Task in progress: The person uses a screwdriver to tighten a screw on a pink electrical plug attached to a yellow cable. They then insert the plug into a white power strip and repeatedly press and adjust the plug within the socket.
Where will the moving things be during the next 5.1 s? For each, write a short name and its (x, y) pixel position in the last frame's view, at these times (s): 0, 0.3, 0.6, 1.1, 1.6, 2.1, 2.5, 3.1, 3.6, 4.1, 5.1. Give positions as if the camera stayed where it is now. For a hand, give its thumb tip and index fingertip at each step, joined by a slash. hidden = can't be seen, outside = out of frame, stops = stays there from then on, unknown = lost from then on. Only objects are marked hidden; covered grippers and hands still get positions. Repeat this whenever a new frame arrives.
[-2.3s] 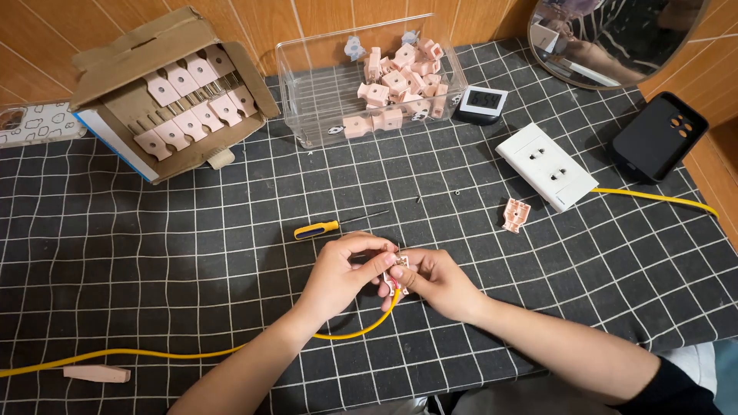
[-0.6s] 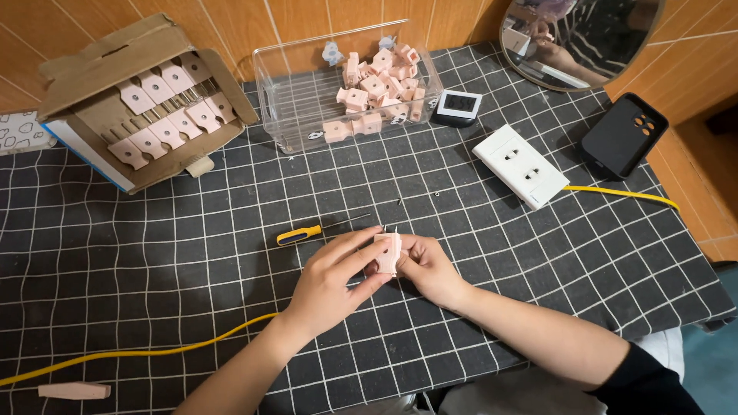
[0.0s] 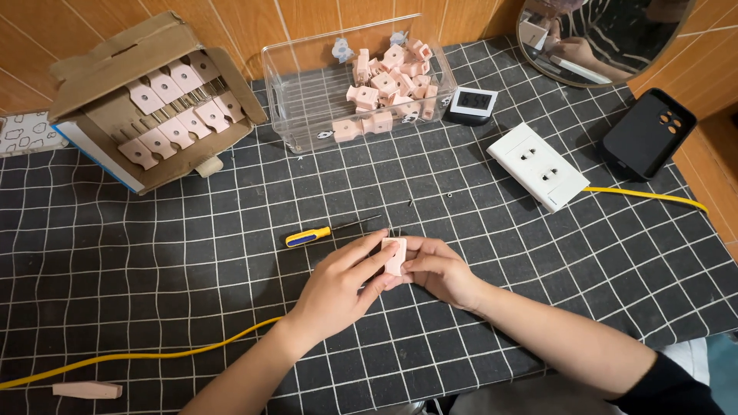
pink plug with yellow cable: (395, 258) (398, 256) (401, 268) (393, 333) (388, 375) (402, 246) (396, 249) (383, 245) (389, 248) (390, 246) (422, 209)
yellow and blue screwdriver: (321, 233) (321, 233) (321, 233) (321, 233) (321, 233) (321, 233) (321, 233) (321, 233) (321, 233) (321, 233) (330, 213)
left hand: (388, 276)/(398, 247) (392, 278)/(403, 251) (377, 266)/(388, 236) (397, 240)/(400, 229) (368, 247)/(366, 255) (371, 245)/(372, 239) (395, 262)/(381, 240) (387, 251)/(380, 229) (391, 257)/(383, 232) (391, 256)/(385, 233) (320, 217)/(326, 209)
right hand: (399, 265)/(375, 244) (385, 267)/(377, 247) (376, 287)/(374, 276) (388, 356)/(371, 322) (395, 374)/(368, 357) (387, 262)/(383, 253) (387, 266)/(387, 228) (451, 200)/(445, 187) (418, 216)/(416, 213) (405, 231)/(388, 239) (411, 223)/(419, 217)

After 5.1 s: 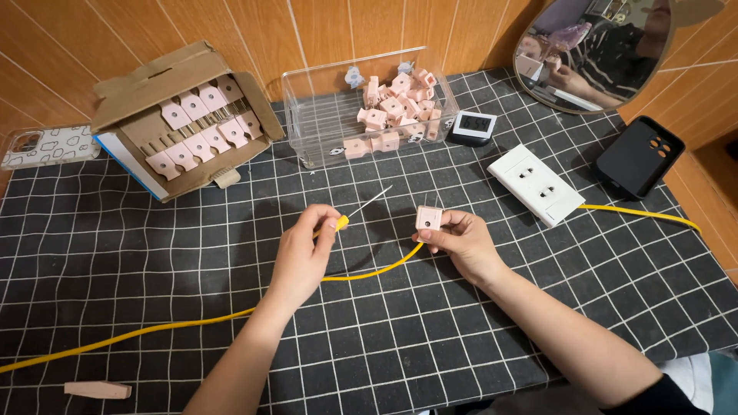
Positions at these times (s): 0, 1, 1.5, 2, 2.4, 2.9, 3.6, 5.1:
yellow and blue screwdriver: (343, 221) (369, 256) (380, 257) (380, 255) (389, 248) (371, 256) (383, 250) (387, 245)
left hand: (333, 225)/(338, 218) (372, 257)/(371, 249) (392, 272)/(384, 239) (378, 265)/(386, 261) (377, 265)/(387, 254) (376, 262)/(363, 235) (378, 264)/(383, 252) (371, 260)/(383, 250)

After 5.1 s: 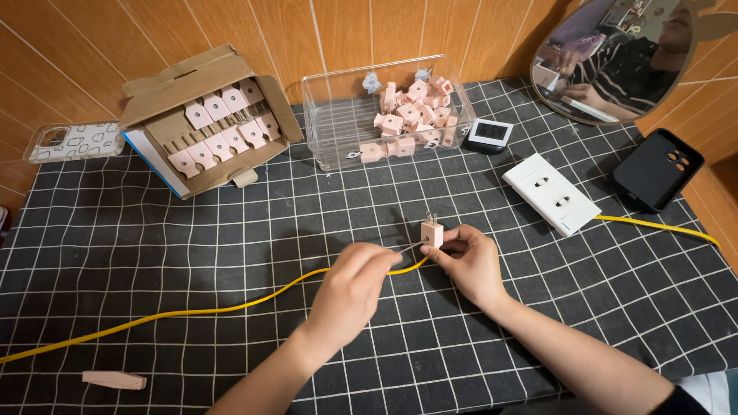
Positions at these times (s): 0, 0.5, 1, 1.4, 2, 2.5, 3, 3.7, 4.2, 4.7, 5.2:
yellow and blue screwdriver: (402, 251) (401, 254) (409, 251) (404, 252) (374, 262) (383, 257) (382, 259) (382, 257) (401, 255) (379, 252) (341, 227)
left hand: (387, 266)/(399, 255) (383, 270)/(400, 265) (377, 271)/(402, 255) (386, 266)/(397, 257) (381, 269)/(401, 253) (380, 260)/(393, 239) (378, 254)/(381, 229) (377, 253)/(385, 227) (386, 264)/(401, 260) (372, 262)/(389, 264) (335, 233)/(353, 233)

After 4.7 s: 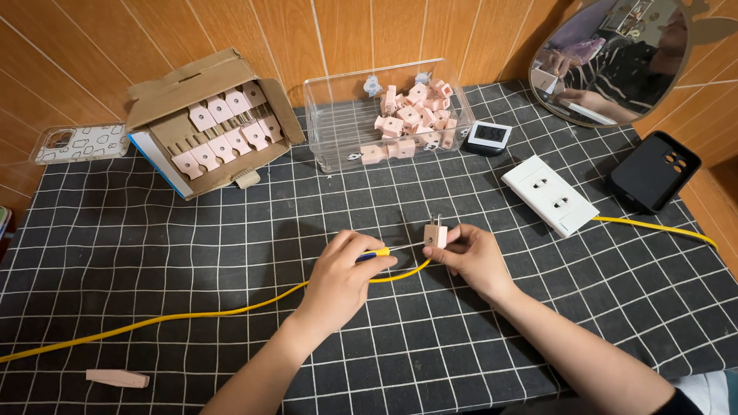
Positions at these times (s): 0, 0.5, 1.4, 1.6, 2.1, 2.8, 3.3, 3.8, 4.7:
pink plug with yellow cable: (435, 237) (433, 239) (434, 241) (439, 237) (423, 284) (346, 216) (376, 244) (393, 274) (394, 258)
yellow and blue screwdriver: (379, 252) (342, 228) (317, 235) stops
white power strip: (550, 196) (550, 196) (550, 196) (550, 196) (550, 196) (545, 194) (431, 257) (428, 280) (418, 260)
left hand: (372, 262)/(389, 265) (336, 234)/(353, 234) (422, 310)/(425, 306) (433, 341)/(443, 325) (417, 295)/(421, 266) (340, 209)/(341, 203) (380, 249)/(378, 237) (405, 285)/(398, 269) (404, 283)/(394, 225)
right hand: (424, 252)/(443, 247) (422, 253)/(437, 248) (435, 247)/(430, 230) (448, 243)/(433, 214) (432, 280)/(424, 285) (521, 214)/(565, 187) (421, 293)/(423, 229) (418, 316)/(405, 253) (424, 295)/(421, 219)

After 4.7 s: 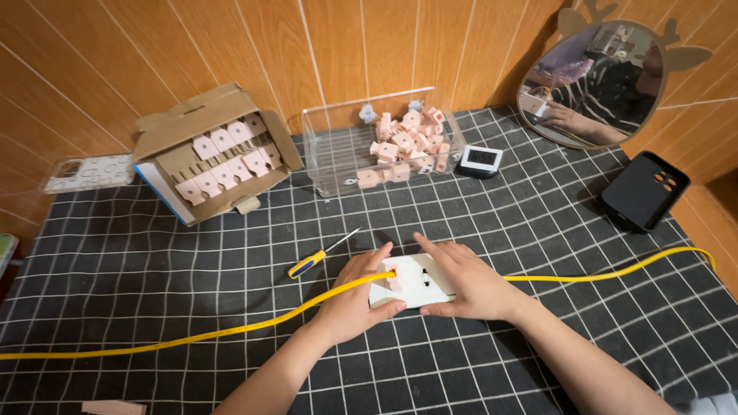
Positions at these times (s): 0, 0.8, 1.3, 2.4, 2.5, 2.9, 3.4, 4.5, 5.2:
right hand: (423, 315)/(418, 239) (419, 314)/(406, 256) (417, 314)/(409, 244) (419, 314)/(404, 258) (418, 314)/(407, 247) (418, 314)/(407, 247) (418, 314)/(407, 246) (420, 316)/(416, 237) (419, 315)/(408, 246)

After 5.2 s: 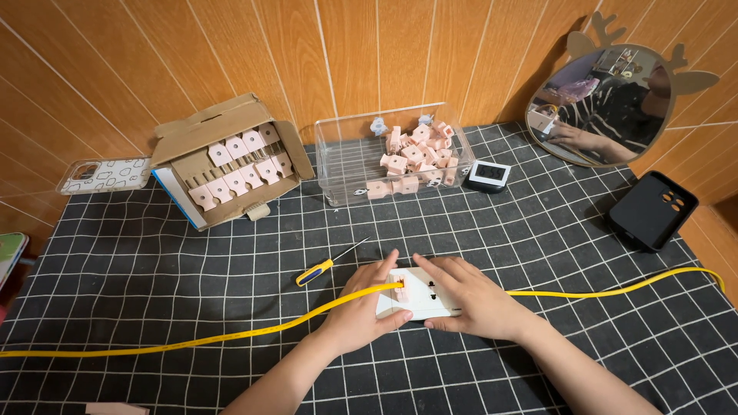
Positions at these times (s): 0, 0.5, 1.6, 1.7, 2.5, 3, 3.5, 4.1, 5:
pink plug with yellow cable: (400, 289) (400, 289) (400, 289) (400, 289) (400, 280) (397, 280) (441, 270) (434, 280) (434, 280)
left hand: (408, 315)/(396, 253) (408, 315)/(402, 269) (409, 313)/(400, 258) (408, 315)/(396, 252) (407, 311)/(400, 264) (409, 314)/(400, 262) (414, 309)/(400, 263) (415, 311)/(405, 261) (416, 310)/(401, 254)
right hand: (425, 327)/(416, 258) (425, 328)/(416, 260) (426, 326)/(414, 267) (426, 326)/(415, 265) (385, 298)/(418, 286) (395, 272)/(414, 290) (435, 269)/(460, 279) (423, 310)/(436, 263) (436, 314)/(427, 263)

